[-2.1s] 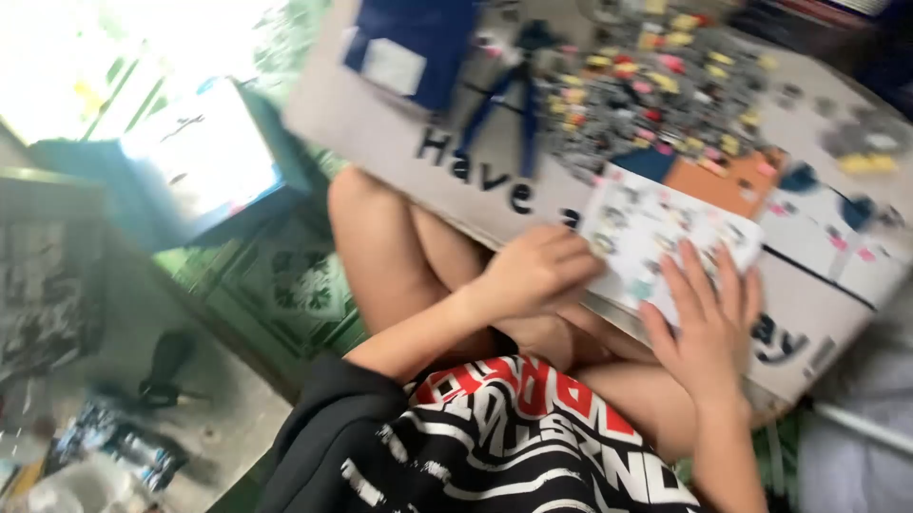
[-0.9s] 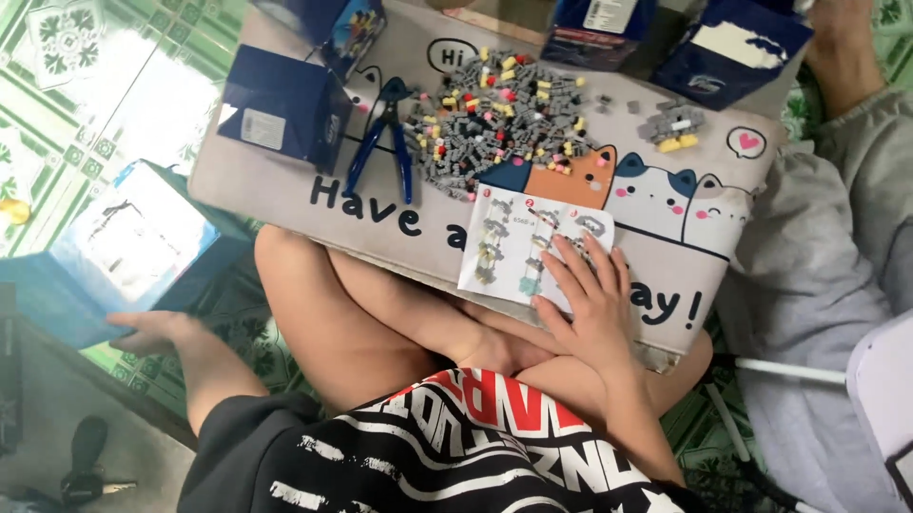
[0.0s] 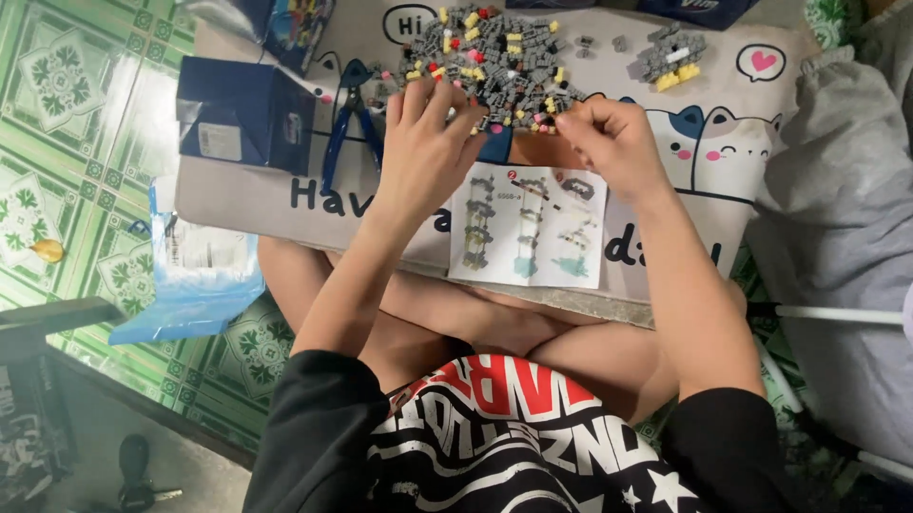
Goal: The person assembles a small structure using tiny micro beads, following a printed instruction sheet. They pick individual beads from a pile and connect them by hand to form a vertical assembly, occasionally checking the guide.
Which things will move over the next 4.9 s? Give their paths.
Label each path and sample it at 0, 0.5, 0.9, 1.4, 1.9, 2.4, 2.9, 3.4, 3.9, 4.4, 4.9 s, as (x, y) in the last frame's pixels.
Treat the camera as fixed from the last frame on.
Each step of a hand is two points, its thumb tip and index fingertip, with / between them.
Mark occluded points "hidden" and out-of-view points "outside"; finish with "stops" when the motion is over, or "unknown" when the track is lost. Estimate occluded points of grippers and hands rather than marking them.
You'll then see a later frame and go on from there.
small grey micro bead assembly: hidden hidden (555, 111) (557, 107) (547, 130) (542, 144) (540, 152) (541, 139) (559, 172) (548, 125) (552, 118)
left hand: (482, 130)/(480, 109) (532, 99)/(540, 95) (541, 111)/(545, 74) (544, 114)/(549, 59) (483, 123)/(487, 119) (486, 129)/(486, 123) (506, 117)/(507, 110) (506, 122)/(507, 109) (547, 179)/(552, 164) (536, 138)/(542, 119) (546, 127)/(545, 110)
right hand: (564, 123)/(571, 140) (551, 147)/(557, 122) (551, 126)/(566, 108) (566, 125)/(573, 111) (559, 138)/(550, 129) (554, 154)/(550, 146) (550, 158)/(551, 151) (547, 148)/(546, 137) (552, 190)/(543, 163) (563, 141)/(563, 121) (566, 135)/(569, 114)

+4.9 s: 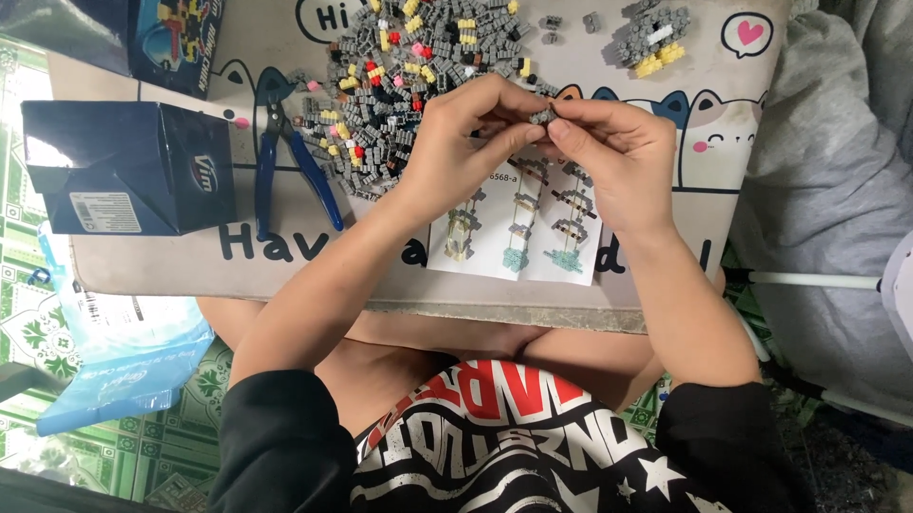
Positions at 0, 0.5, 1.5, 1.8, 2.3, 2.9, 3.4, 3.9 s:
left hand: (538, 131)/(537, 112) (533, 131)/(534, 119) (526, 134)/(526, 122) (528, 135)/(529, 124) (529, 136)/(528, 128) (528, 138)/(525, 128) (534, 137)/(529, 128) (533, 134)/(541, 118)
right hand: (558, 132)/(560, 107) (554, 129)/(555, 108) (546, 140)/(561, 102) (546, 142)/(557, 112) (548, 141)/(563, 105) (546, 145)/(566, 105) (549, 146)/(566, 112) (556, 145)/(564, 125)

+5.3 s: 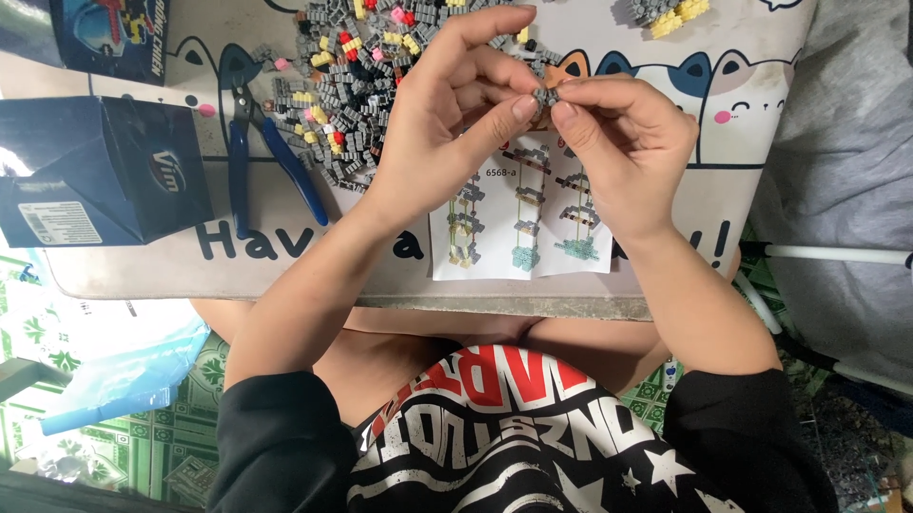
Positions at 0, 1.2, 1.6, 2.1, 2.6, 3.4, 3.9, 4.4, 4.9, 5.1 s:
small grey micro bead assembly: (546, 97) (544, 102) (543, 103) (546, 104) (547, 109) (570, 81) (578, 75) (558, 92) (533, 92) (538, 90)
left hand: (530, 112)/(525, 16) (531, 120)/(507, 15) (529, 116)/(510, 19) (538, 119)/(520, 25) (541, 123)/(525, 27) (475, 88)/(494, 82) (498, 86)/(498, 67) (495, 82)/(498, 65) (521, 107)/(521, 82) (521, 107)/(521, 99)
right hand: (556, 114)/(566, 97) (555, 123)/(564, 110) (550, 125)/(562, 116) (556, 120)/(567, 103) (556, 125)/(568, 106) (579, 96)/(581, 67) (593, 82)/(591, 57) (568, 99)/(567, 73) (544, 107)/(537, 85) (549, 100)/(543, 77)

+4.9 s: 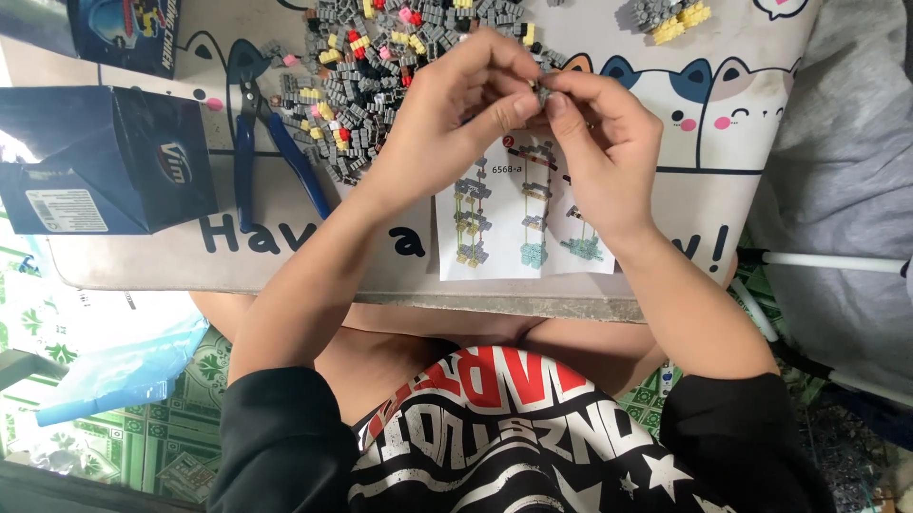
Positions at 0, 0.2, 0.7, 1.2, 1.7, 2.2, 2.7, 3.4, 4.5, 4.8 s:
left hand: (530, 105)/(531, 80) (530, 105)/(530, 97) (529, 101)/(532, 95) (531, 102)/(535, 96) (532, 104)/(535, 98) (533, 105)/(534, 100) (538, 104)/(533, 103) (534, 104)/(537, 97) (542, 106)/(543, 98) (543, 108)/(544, 100)
right hand: (552, 106)/(546, 84) (558, 100)/(553, 77) (557, 104)/(551, 81) (556, 104)/(553, 83) (557, 106)/(551, 83) (555, 109)/(554, 85) (557, 108)/(557, 87) (558, 109)/(559, 87) stops

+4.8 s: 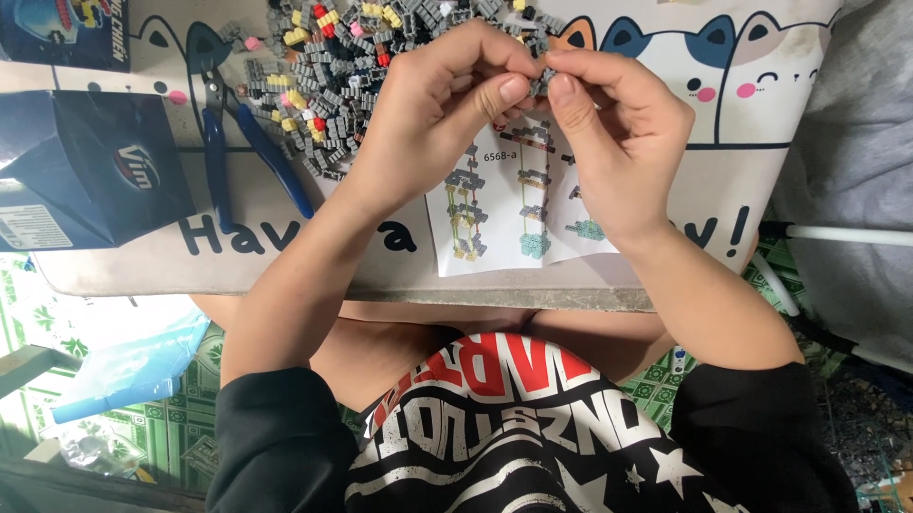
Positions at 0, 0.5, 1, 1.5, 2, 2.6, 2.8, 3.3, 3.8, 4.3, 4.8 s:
small grey micro bead assembly: (542, 83) (544, 79) (547, 82) (541, 87) (539, 91) (538, 97) (535, 100) (553, 78) (567, 59) (572, 60) (566, 72)
left hand: (528, 89)/(529, 80) (529, 89)/(527, 83) (530, 89)/(526, 85) (526, 93)/(519, 87) (524, 99)/(518, 93) (516, 102)/(515, 94) (511, 101)/(510, 93) (519, 80)/(533, 50) (490, 51)/(499, 43) (465, 39)/(471, 23) (483, 50)/(481, 45)
right hand: (554, 90)/(554, 64) (553, 93)/(554, 67) (544, 102)/(548, 71) (543, 104)/(547, 77) (542, 107)/(545, 80) (541, 113)/(541, 87) (538, 119)/(539, 90) (554, 95)/(560, 65) (573, 75)/(572, 38) (565, 77)/(581, 41) (554, 88)/(578, 38)

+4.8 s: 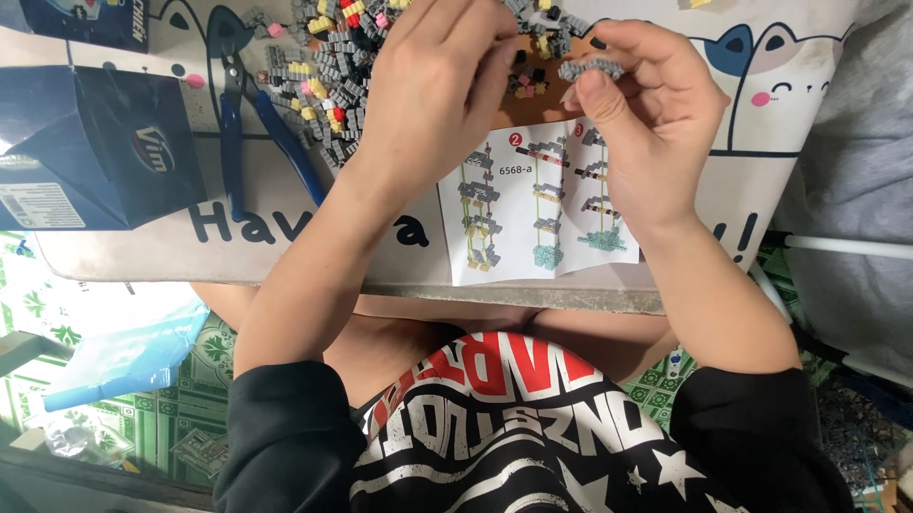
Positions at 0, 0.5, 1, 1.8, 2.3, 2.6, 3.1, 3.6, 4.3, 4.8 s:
small grey micro bead assembly: (591, 68) (614, 47) (636, 33) (616, 36) (571, 62) (575, 55) (573, 50) (562, 57) (583, 49) (571, 63)
left hand: (510, 42)/(511, 36) (525, 82)/(525, 53) (555, 51)/(562, 36) (559, 56)/(560, 47) (561, 54)/(559, 45) (566, 72)/(574, 37) (512, 44)/(512, 32) (549, 62)/(560, 42) (528, 153)/(524, 158) (530, 86)/(526, 85)
right hand: (578, 84)/(605, 34) (607, 63)/(622, 21) (633, 48)/(648, 13) (621, 56)/(634, 23) (566, 88)/(580, 59) (572, 74)/(586, 56) (569, 68)/(579, 48) (571, 80)/(571, 58) (583, 73)/(594, 44) (573, 80)/(578, 54)

